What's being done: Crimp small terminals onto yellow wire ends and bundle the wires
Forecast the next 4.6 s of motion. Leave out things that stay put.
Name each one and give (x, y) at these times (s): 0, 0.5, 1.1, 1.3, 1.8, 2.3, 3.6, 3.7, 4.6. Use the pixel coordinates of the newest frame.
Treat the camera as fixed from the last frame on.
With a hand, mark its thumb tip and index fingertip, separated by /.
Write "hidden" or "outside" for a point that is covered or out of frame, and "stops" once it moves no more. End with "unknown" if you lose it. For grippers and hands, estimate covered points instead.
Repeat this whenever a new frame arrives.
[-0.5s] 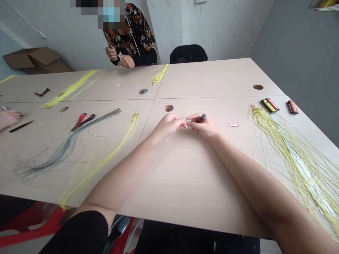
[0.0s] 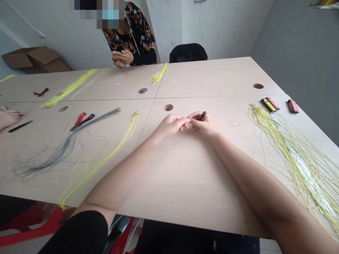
single yellow wire: (188, 120) (187, 126) (185, 130) (184, 130) (185, 131) (179, 121) (179, 126) stops
left hand: (189, 120)/(186, 129) (190, 136)/(188, 137) (189, 148)/(183, 144) (189, 148)/(182, 145) (188, 148)/(182, 144) (189, 124)/(178, 122) (188, 119)/(186, 122) (188, 119)/(186, 123) (187, 123)/(186, 126)
right hand: (187, 119)/(189, 120) (188, 118)/(190, 119) (186, 120)/(190, 122) (186, 120)/(189, 121) (187, 120)/(194, 123) (190, 118)/(198, 122) (189, 120)/(188, 121) stops

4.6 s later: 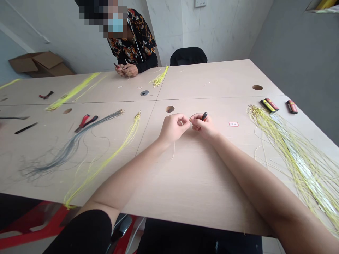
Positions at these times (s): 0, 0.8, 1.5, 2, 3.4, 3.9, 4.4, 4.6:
black and orange lighter: (203, 117) (204, 117) (203, 117) (204, 117) hidden hidden outside (291, 98)
single yellow wire: (180, 127) (180, 126) (180, 126) (180, 127) hidden hidden (240, 179) (238, 178)
left hand: (188, 123)/(187, 126) (189, 121)/(187, 125) (188, 123)/(187, 126) (187, 123)/(187, 125) (184, 130)/(186, 131) (186, 128)/(187, 129) (186, 132)/(187, 132) (186, 132)/(187, 132)

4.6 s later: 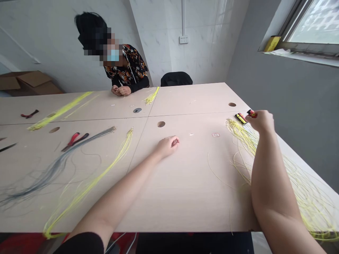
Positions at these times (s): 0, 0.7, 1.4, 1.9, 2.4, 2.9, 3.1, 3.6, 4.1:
black and orange lighter: (252, 114) (307, 74) (251, 181) (310, 207) (281, 205) outside (287, 253) (276, 248) outside
left hand: (176, 145)/(178, 144) (177, 145)/(178, 145) (176, 145)/(177, 145) (177, 145)/(177, 145) (198, 136)/(204, 133) (231, 136)/(238, 134) (230, 138)/(236, 134) (229, 135)/(232, 132) (229, 134)/(229, 130)
right hand: (247, 120)/(250, 120) (267, 75)/(256, 80) (255, 180)/(243, 178) (303, 200)/(298, 205) (279, 192)/(273, 196) (284, 228)/(279, 234) (273, 221)/(270, 229) (266, 218)/(263, 225) (282, 226)/(281, 232)

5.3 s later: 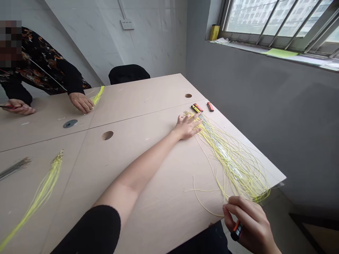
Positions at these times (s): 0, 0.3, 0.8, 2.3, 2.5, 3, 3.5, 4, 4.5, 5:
black and orange lighter: (237, 230) (232, 228) (233, 227) (236, 227) (236, 226) (249, 219) (240, 147) (249, 190) (221, 148) (219, 144)
large bundle of yellow wires: (225, 153) (224, 151) (223, 152) (224, 153) (224, 153) (224, 153) (222, 155) (219, 159) (218, 160) (216, 155)
left hand: (200, 128)/(202, 120) (199, 127)/(204, 121) (198, 125)/(200, 122) (202, 122)/(209, 127) (200, 124)/(205, 129) (198, 128)/(201, 127) (198, 131)/(201, 127) stops
right hand: (228, 205)/(226, 212) (224, 203)/(222, 211) (225, 203)/(222, 210) (230, 207)/(227, 214) (229, 206)/(226, 213) (239, 197)/(238, 204) (233, 146)/(233, 144) (242, 188)/(245, 193) (209, 154)/(219, 137) (215, 146)/(216, 146)

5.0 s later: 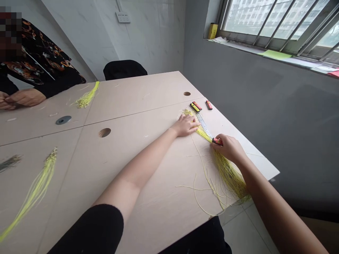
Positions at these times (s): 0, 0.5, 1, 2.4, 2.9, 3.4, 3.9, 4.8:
black and orange lighter: (217, 142) (211, 149) (224, 157) (219, 174) (245, 199) (261, 210) (283, 213) (262, 208)
large bundle of yellow wires: (216, 152) (211, 151) (211, 160) (210, 158) (214, 158) (216, 159) (217, 158) (219, 160)
right hand: (214, 144)/(215, 143) (211, 152)/(213, 153) (222, 158)/(225, 164) (218, 175)/(222, 179) (240, 198)/(244, 203) (253, 210)/(264, 219) (269, 207)/(282, 225) (254, 199)/(250, 197)

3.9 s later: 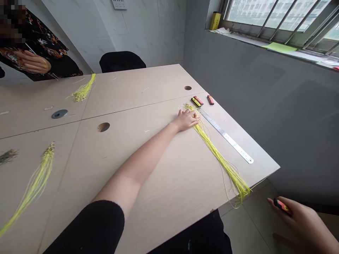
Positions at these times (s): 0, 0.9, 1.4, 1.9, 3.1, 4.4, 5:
black and orange lighter: (282, 206) (262, 202) (254, 189) (260, 182) (273, 180) (224, 151) (239, 162)
large bundle of yellow wires: (217, 154) (220, 155) (220, 151) (221, 150) (223, 150) (216, 144) (219, 147)
right hand: (269, 200)/(280, 218) (254, 193)/(250, 191) (248, 186)/(246, 184) (252, 180)/(249, 177) (257, 175)/(258, 180) (225, 151)/(221, 150) (234, 162)/(234, 163)

